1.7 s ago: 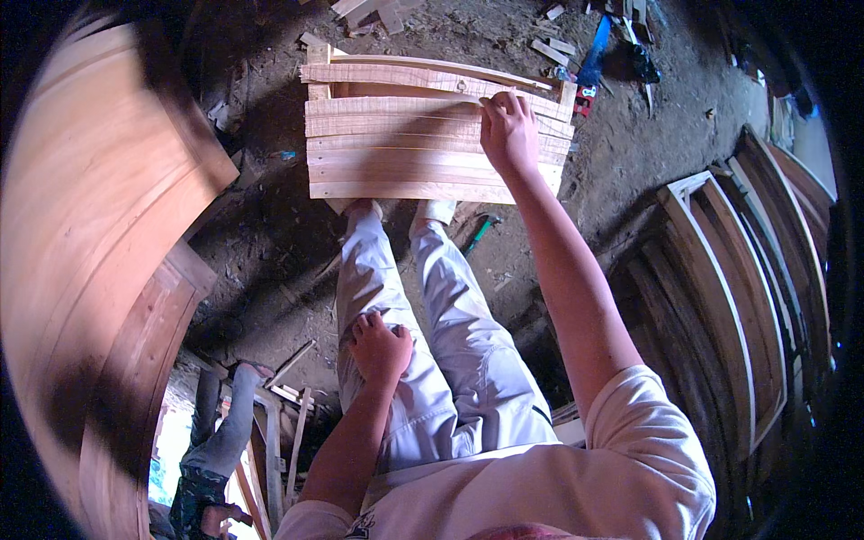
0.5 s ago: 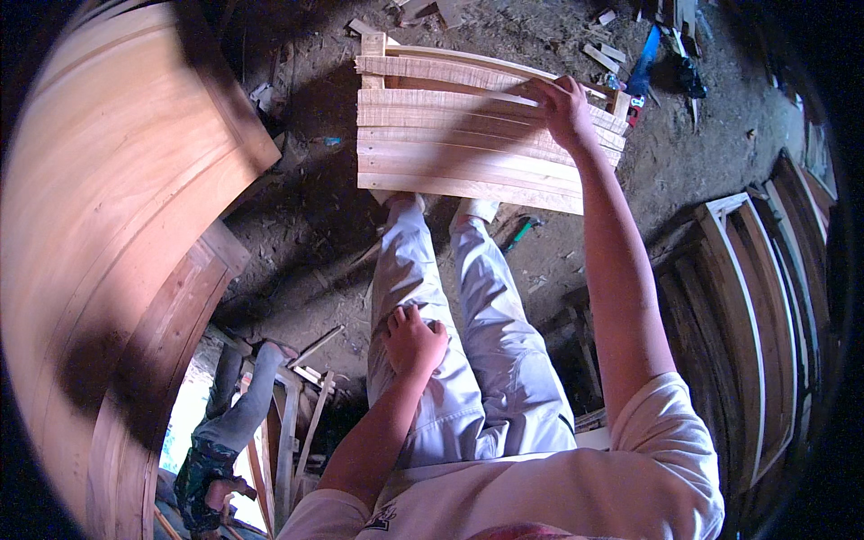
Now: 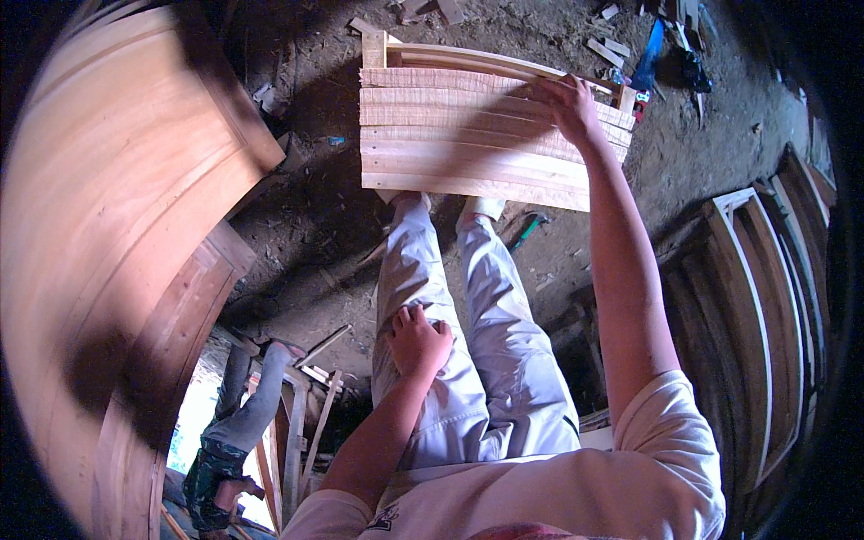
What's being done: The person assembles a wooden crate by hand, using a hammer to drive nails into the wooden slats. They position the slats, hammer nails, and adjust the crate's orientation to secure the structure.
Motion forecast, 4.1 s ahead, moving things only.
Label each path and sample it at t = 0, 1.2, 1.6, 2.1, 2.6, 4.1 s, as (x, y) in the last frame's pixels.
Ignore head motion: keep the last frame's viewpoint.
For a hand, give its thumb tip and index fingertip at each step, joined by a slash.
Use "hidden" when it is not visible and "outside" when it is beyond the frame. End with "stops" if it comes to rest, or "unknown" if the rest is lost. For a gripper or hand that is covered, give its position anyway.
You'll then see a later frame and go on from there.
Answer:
wooden slat with a knot: (491, 85) (518, 96) stops
left hand: (439, 322)/(416, 310) (383, 283)/(362, 271) (393, 277)/(388, 249) (390, 268)/(380, 258) (490, 326)/(480, 321) (581, 273)/(573, 270)
right hand: (547, 95)/(539, 81) (551, 307)/(560, 292) (494, 415)/(493, 413) (553, 377)/(551, 371) (724, 305)/(720, 302) (729, 108)/(729, 107)

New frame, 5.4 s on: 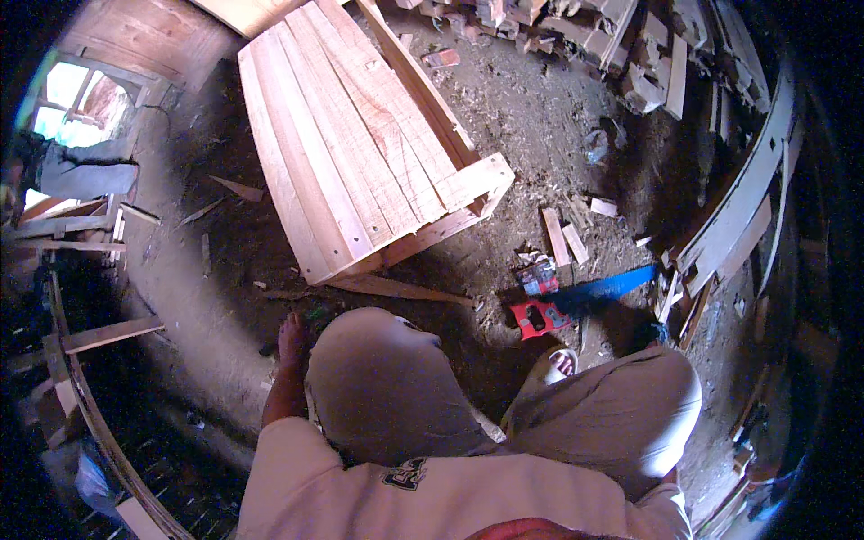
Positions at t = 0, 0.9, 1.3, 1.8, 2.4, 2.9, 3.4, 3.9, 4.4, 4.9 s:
green-handled claw hammer: (316, 313) (420, 302) (438, 318) (472, 315) (513, 312) (504, 307) (500, 303) (501, 302) (522, 290) (629, 219)
wooden slat with a knot: (391, 124) (391, 124) (391, 124) (391, 124) (379, 81) (392, 69) (392, 72) (395, 70) (380, 60) (391, 75)
plain rough-sawn wooden slat: (370, 132) (370, 132) (370, 132) (370, 132) (358, 95) (374, 85) (377, 90) (381, 88) (366, 75) (374, 88)
left hand: (304, 325)/(298, 311) (418, 340)/(421, 323) (448, 347)/(449, 315) (533, 343)/(533, 332) (506, 349)/(493, 345) (499, 349)/(489, 345) (493, 351)/(495, 341) (498, 348)/(498, 342) (505, 321)/(502, 316) (620, 260)/(595, 281)
right hand: (652, 378)/(653, 381) (693, 320)/(694, 322) (549, 250)/(569, 245) (519, 327)/(537, 316) (442, 214)/(397, 162) (448, 211)/(409, 152) (427, 226)/(393, 181) (433, 221)/(399, 182) (445, 210)/(409, 137) (761, 261)/(754, 210)

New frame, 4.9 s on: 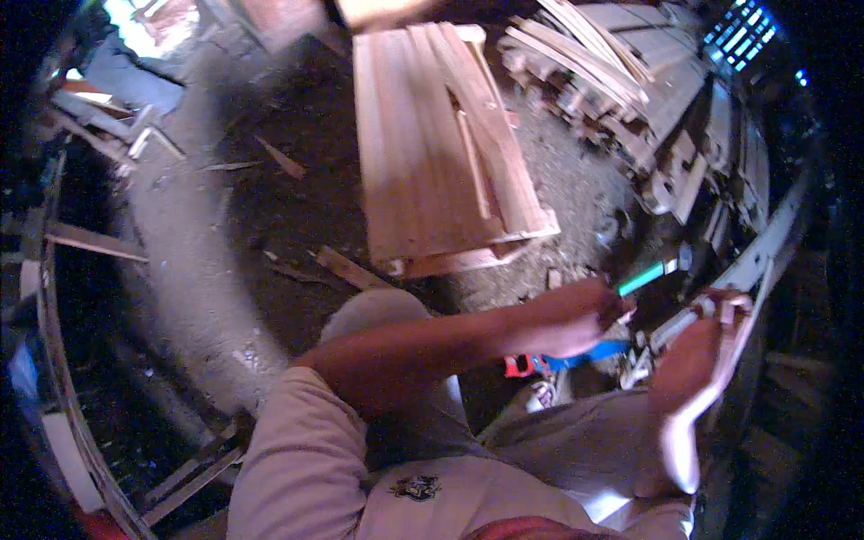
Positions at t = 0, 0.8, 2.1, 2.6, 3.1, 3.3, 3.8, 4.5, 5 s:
wooden slatted crate: (435, 155) (435, 155) (431, 136) (437, 141) (437, 132) (441, 129) (435, 134) (438, 124) (438, 133)
green-handled claw hammer: (643, 279) (603, 183) (651, 240) (553, 302) (494, 284) (482, 287) (458, 322) (475, 310) (471, 306)
left hand: (629, 308)/(603, 324) (581, 217)/(598, 201) (438, 189)/(470, 178) (437, 175)/(461, 174) (448, 175)/(469, 173) (453, 180)/(476, 177) (456, 192)/(474, 187) (488, 188)/(488, 190) (484, 227)/(459, 223)
right hand: (728, 313)/(727, 284) (582, 228)/(583, 236) (603, 287)/(590, 311) (519, 272)/(507, 291) (446, 252)/(445, 278) (420, 253)/(424, 281) (420, 270)/(411, 295) (430, 265)/(410, 291) (429, 267)/(420, 292)

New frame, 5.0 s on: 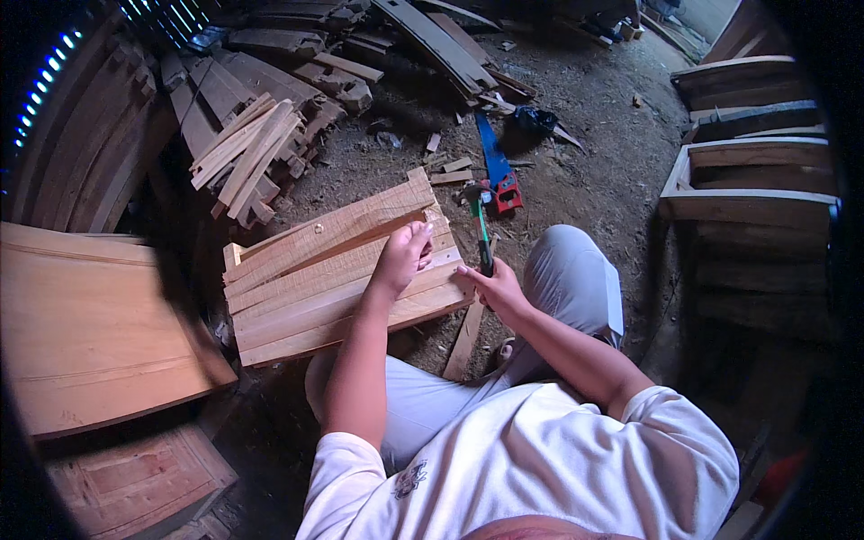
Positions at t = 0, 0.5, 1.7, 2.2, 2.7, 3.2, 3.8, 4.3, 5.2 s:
green-handled claw hammer: (482, 232) (478, 233) (471, 237) (471, 238) (469, 239) (468, 239) (467, 238) (470, 242) (495, 212)
small metal nail: hidden hidden (412, 232) (417, 204) (423, 208) (425, 215) (426, 219) (431, 218) (437, 223)
left hand: (428, 224)/(427, 245) (425, 257)/(431, 277) (416, 229)/(429, 229) (423, 204)/(431, 191) (425, 211)/(428, 201) (427, 216)/(431, 212) (428, 217)/(430, 212) (430, 217)/(431, 212) (439, 219)/(418, 197)
right hand: (459, 269)/(477, 277) (456, 269)/(477, 276) (454, 270)/(469, 279) (455, 270)/(469, 281) (454, 272)/(471, 281) (455, 272)/(470, 281) (455, 272)/(471, 280) (456, 270)/(471, 282) (517, 259)/(514, 237)

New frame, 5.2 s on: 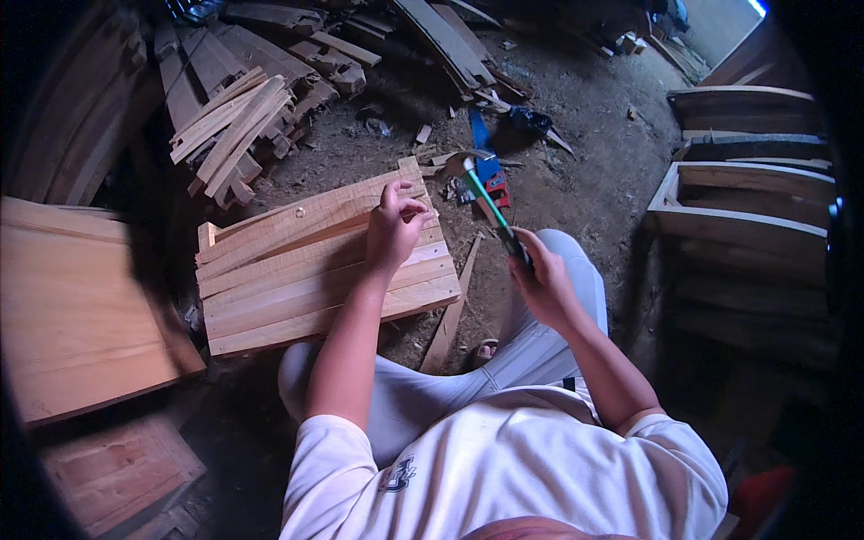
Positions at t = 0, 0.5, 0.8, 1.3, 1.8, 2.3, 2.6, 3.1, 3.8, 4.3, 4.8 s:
green-handled claw hammer: (491, 211) (472, 221) (472, 207) (477, 214) (483, 227) (481, 209) (480, 217) (501, 206) (496, 243) (497, 207) (488, 223)
left hand: (430, 213)/(410, 187) (433, 212)/(411, 187) (433, 212)/(411, 188) (431, 213)/(411, 189) (406, 222)/(402, 207) (398, 224)/(397, 225) stops
right hand: (510, 260)/(508, 238) (512, 274)/(503, 234) (510, 275)/(503, 231) (513, 276)/(506, 234) (517, 279)/(508, 242) (518, 280)/(512, 233) (519, 280)/(511, 233) (522, 278)/(521, 231) (519, 299)/(518, 258) (518, 269)/(514, 234) (511, 271)/(507, 243)

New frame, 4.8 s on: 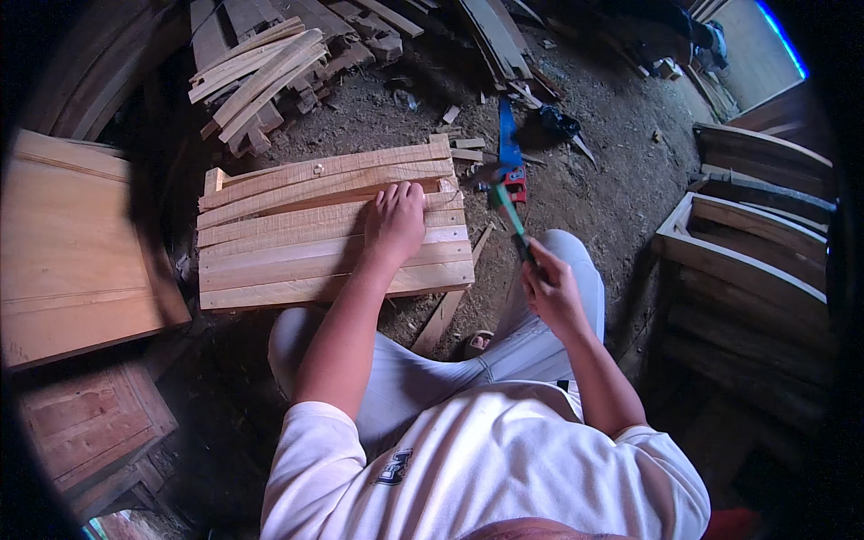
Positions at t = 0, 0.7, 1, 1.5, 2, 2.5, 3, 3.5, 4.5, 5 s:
green-handled claw hammer: (510, 216) (517, 208) (526, 200) (528, 213) (512, 217) (549, 205) (494, 233) (516, 228) (498, 233) (544, 219)
right hand: (526, 268)/(525, 239) (539, 280)/(539, 236) (541, 279)/(549, 234) (538, 284)/(539, 238) (540, 287)/(541, 241) (552, 278)/(564, 236) (538, 287)/(534, 246) (536, 287)/(540, 250) (532, 289)/(529, 250) (552, 288)/(561, 249)

